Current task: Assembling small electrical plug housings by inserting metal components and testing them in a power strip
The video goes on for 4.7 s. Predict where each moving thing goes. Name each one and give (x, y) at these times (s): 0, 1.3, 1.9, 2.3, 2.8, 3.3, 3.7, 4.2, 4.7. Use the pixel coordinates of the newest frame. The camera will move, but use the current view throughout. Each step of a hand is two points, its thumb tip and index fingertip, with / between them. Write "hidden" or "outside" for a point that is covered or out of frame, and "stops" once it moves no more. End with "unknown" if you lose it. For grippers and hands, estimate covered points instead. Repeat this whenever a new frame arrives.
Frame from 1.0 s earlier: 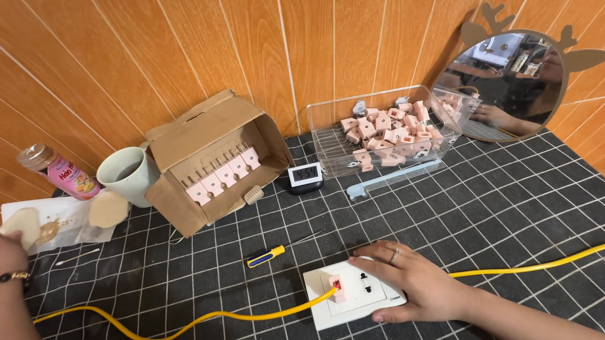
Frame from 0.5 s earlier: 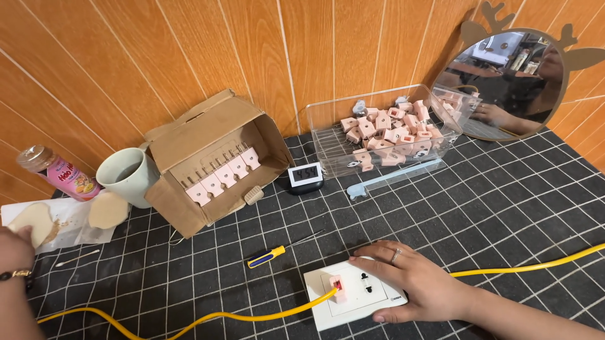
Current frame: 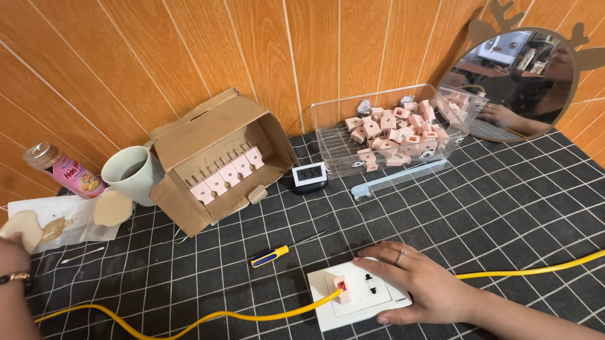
cream sponge pad: (23, 229) (38, 219) (18, 225) (20, 222) (36, 223) (36, 224) (33, 226) (31, 230) (20, 227)
left hand: (22, 213)/(14, 234) (33, 223)/(19, 244) (6, 224)/(18, 250) (2, 228)/(5, 240) (18, 221)/(6, 243) (20, 223)/(14, 245) (18, 226)/(12, 247) (15, 231)/(7, 253) outside/(9, 256)
right hand: (378, 319)/(355, 260) (376, 320)/(355, 259) (377, 321)/(355, 260) (377, 319)/(354, 259) (376, 319)/(354, 259) (377, 320)/(361, 246) (377, 320)/(360, 250) (377, 321)/(355, 261) (379, 321)/(365, 244)

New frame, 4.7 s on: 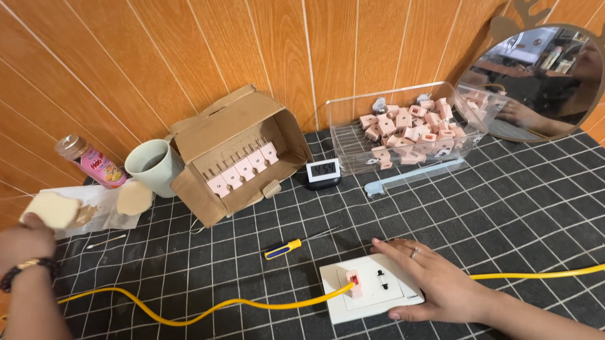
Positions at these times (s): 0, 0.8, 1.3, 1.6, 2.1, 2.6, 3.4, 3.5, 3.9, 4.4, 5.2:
cream sponge pad: (52, 211) (60, 208) (72, 205) (70, 210) (67, 210) (90, 201) (98, 202) stops
pink plug with yellow cable: (354, 283) (354, 283) (354, 283) (354, 283) (354, 283) (354, 283) (367, 277) (369, 276) (377, 273) stops
left hand: (26, 211)/(42, 237) (48, 210)/(42, 232) (63, 205)/(57, 227) (60, 209)/(50, 230) (56, 211)/(48, 232) (81, 204)/(75, 225) (370, 288)/(349, 288) (367, 290)/(349, 287) (397, 280)/(369, 269) (399, 284)/(379, 269) (45, 200)/(49, 225)
right hand: (390, 316)/(377, 241) (389, 317)/(377, 242) (389, 318)/(376, 243) (390, 319)/(380, 239) (388, 316)/(366, 257) (388, 317)/(376, 243) (389, 319)/(375, 254) (389, 319)/(374, 252) (389, 321)/(374, 254) (389, 322)/(375, 262) (388, 317)/(379, 232)

